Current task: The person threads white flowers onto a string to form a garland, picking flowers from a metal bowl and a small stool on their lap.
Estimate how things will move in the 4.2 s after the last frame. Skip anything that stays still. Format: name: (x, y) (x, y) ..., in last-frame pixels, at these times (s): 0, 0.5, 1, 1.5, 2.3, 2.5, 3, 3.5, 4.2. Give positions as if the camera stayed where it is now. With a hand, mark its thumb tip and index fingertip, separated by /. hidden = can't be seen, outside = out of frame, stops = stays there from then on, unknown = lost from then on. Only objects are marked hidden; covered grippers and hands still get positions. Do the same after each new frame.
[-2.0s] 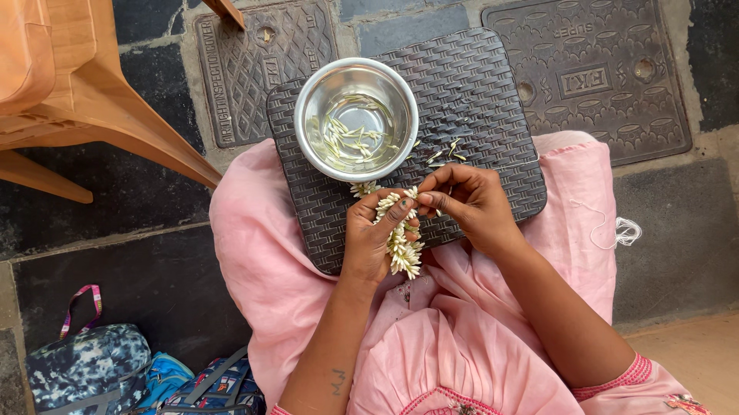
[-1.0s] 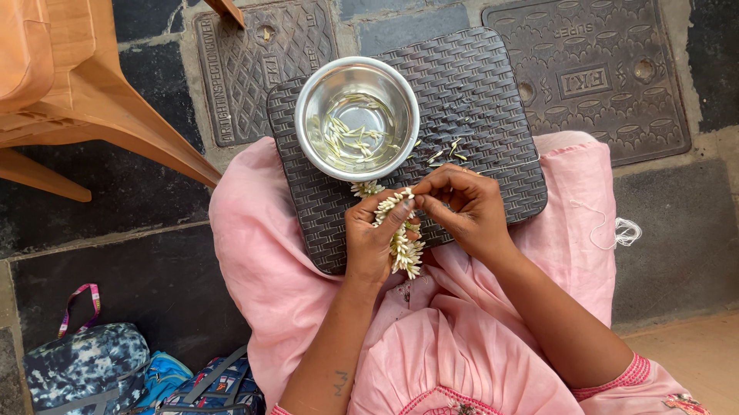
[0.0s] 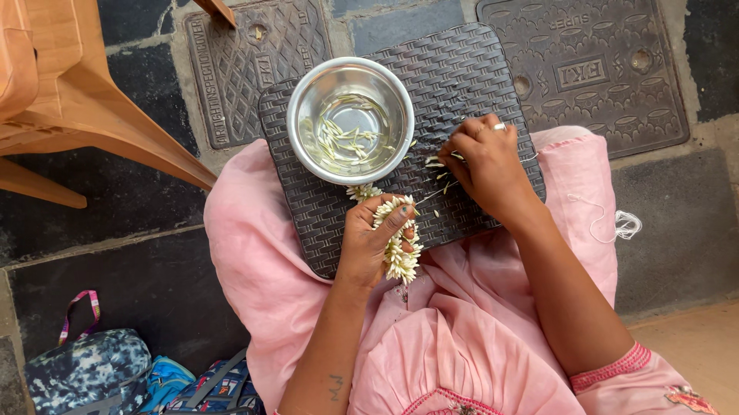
white string: (442, 190) (453, 184) (466, 181) (456, 189) (440, 189) (448, 187) (455, 183) (448, 188) (440, 192)
left hand: (405, 210)/(407, 205) (405, 209)/(408, 205) (413, 216)/(417, 212) (424, 222)/(426, 219) (407, 207)/(410, 204) stops
right hand: (446, 161)/(446, 154) (467, 156)/(469, 149) (479, 148)/(479, 136) (450, 147)/(452, 139) (453, 164)/(453, 156) (456, 161)/(450, 152) (460, 149)/(456, 142) (453, 163)/(449, 152) (444, 159)/(442, 151)

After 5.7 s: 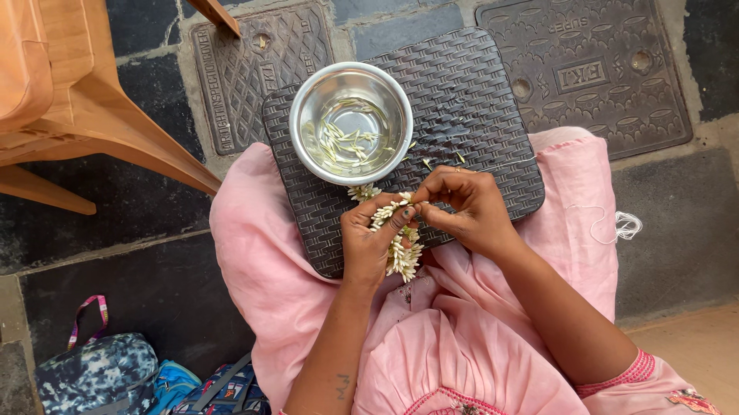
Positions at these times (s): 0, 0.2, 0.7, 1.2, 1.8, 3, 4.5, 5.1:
white string: (514, 166) (515, 165) (498, 170) (488, 166) (443, 191) (439, 191) (500, 179) (508, 179)
handful of white flower buds: (343, 144) (343, 144) (343, 144) (343, 144) (343, 144) (343, 144) (331, 134) (346, 169)
left hand: (410, 211)/(409, 201) (399, 206)/(398, 199) (400, 211)/(400, 204) (402, 210)/(403, 202) (407, 211)/(407, 201) (391, 211)/(399, 205) (423, 221)/(422, 215) (411, 205)/(410, 198)
right hand: (425, 210)/(420, 201) (429, 215)/(414, 204) (425, 196)/(428, 208) (422, 219)/(419, 227) (461, 171)/(465, 188) (427, 208)/(404, 206) (331, 154)/(322, 121) (325, 158)/(347, 158)

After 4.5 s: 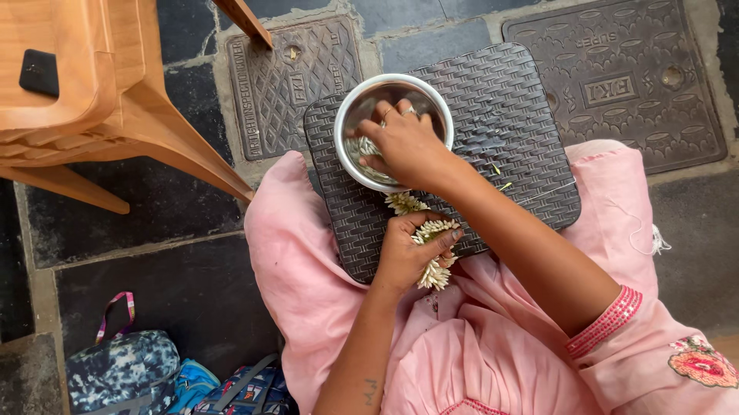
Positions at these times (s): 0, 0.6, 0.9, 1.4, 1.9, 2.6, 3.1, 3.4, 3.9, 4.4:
white string: (537, 196) (546, 197) (551, 196) (498, 205) (503, 204) (502, 207) (501, 206) (493, 205) stops
handful of white flower buds: (369, 145) (380, 180) (385, 183) (435, 146) (470, 160) stops
left hand: (456, 234)/(455, 228) (445, 217)/(443, 210) (447, 216)/(445, 210) (422, 206)/(443, 212) (458, 229)/(465, 223) (460, 229)/(467, 222) (462, 228)/(467, 222) (457, 222)/(459, 217) (458, 223)/(459, 220) (455, 220)/(457, 214)
right hand: (368, 164)/(361, 132) (362, 168)/(382, 168) (379, 212)/(379, 184) (434, 167)/(434, 154) (513, 162)/(504, 151) (491, 173)/(485, 169) (492, 146)/(494, 141) (497, 163)/(497, 160) (491, 141)/(489, 137) (488, 170)/(486, 170)

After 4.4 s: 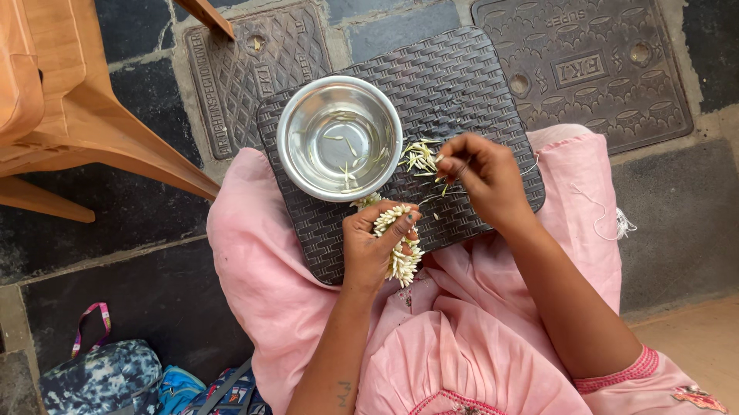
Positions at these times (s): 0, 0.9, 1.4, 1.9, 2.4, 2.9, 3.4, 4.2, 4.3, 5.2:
white string: (450, 194) (501, 173) (500, 169) (499, 169) (446, 199) (440, 189) (454, 190) (455, 193) (454, 194) (445, 195)
left hand: (412, 216)/(414, 209) (398, 211)/(399, 203) (408, 217)/(412, 210) (405, 210)/(407, 202) (404, 214)/(406, 208) (418, 223)/(422, 219) (427, 248)/(436, 244) (430, 246)/(438, 241) (430, 245)/(438, 241) (408, 213)/(414, 210)
right hand: (443, 162)/(442, 162) (416, 209)/(404, 203) (366, 150)/(358, 145) (348, 178)/(349, 177) (381, 200)/(365, 198) (478, 151)/(467, 142) (474, 162)/(475, 154) (449, 145)/(454, 139) (446, 147)/(450, 142) (453, 155)/(455, 150)

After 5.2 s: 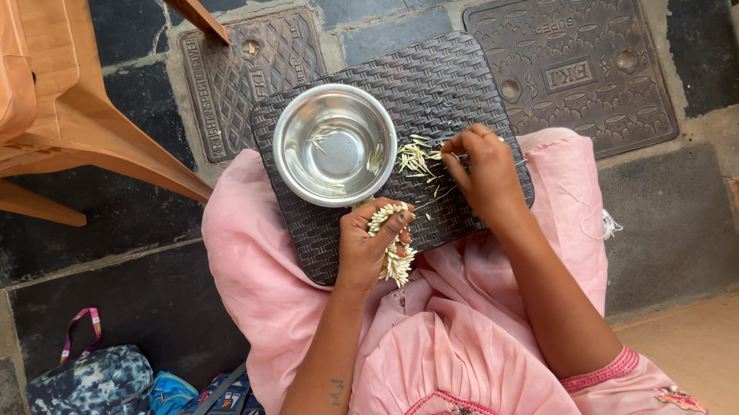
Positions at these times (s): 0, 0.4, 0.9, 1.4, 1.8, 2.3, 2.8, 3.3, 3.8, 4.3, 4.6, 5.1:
white string: (440, 196) (440, 199) (491, 174) (498, 173) (506, 173) (423, 240) (425, 200) (421, 202) (424, 208) stops
left hand: (404, 214)/(409, 211) (407, 216)/(412, 211) (399, 210)/(403, 203) (405, 219)/(405, 207) (398, 218)/(402, 217) (387, 214)/(388, 209) (404, 227)/(409, 219) (406, 225)/(402, 218) (403, 229)/(399, 217) (400, 228)/(407, 208) (392, 230)/(392, 219) (394, 230)/(396, 218)
right hand: (448, 157)/(450, 152) (443, 161)/(440, 157) (419, 218)/(417, 212) (418, 215)/(416, 211) (430, 221)/(417, 197) (440, 230)/(436, 241) (437, 187)/(442, 191) (440, 194)/(431, 180) (424, 220)/(409, 210) (433, 226)/(412, 222) (450, 212)/(441, 209) (445, 210)/(444, 206)

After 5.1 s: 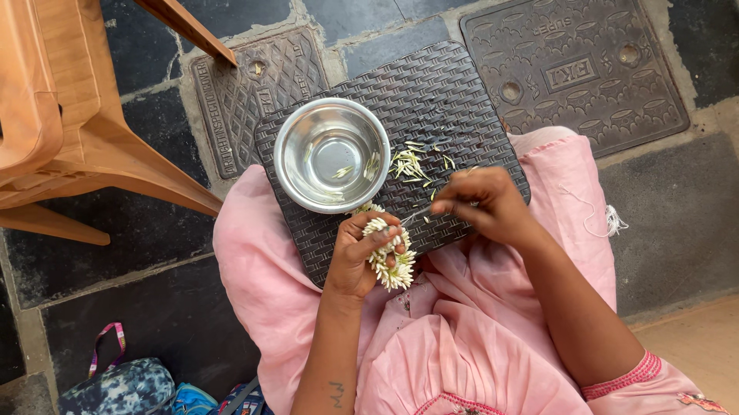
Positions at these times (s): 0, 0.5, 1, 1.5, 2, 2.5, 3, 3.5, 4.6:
white string: (416, 214) (468, 197) (439, 214) (446, 208) (447, 208) (454, 203) (450, 206) (443, 215) (494, 176)
left hand: (389, 232)/(391, 221) (415, 235)/(419, 226) (416, 239)/(421, 229) (416, 242)/(421, 233) (418, 243)/(423, 234) (418, 243)/(423, 234) (419, 242)/(424, 233) (422, 243)/(427, 233) (401, 218)/(401, 211)
right hand: (437, 211)/(436, 208) (535, 138)/(550, 144) (427, 171)/(432, 165) (444, 173)/(442, 167) (449, 181)/(447, 168) (472, 177)/(469, 166) (455, 157)/(455, 153) (418, 142)/(416, 138) (416, 213)/(412, 210)

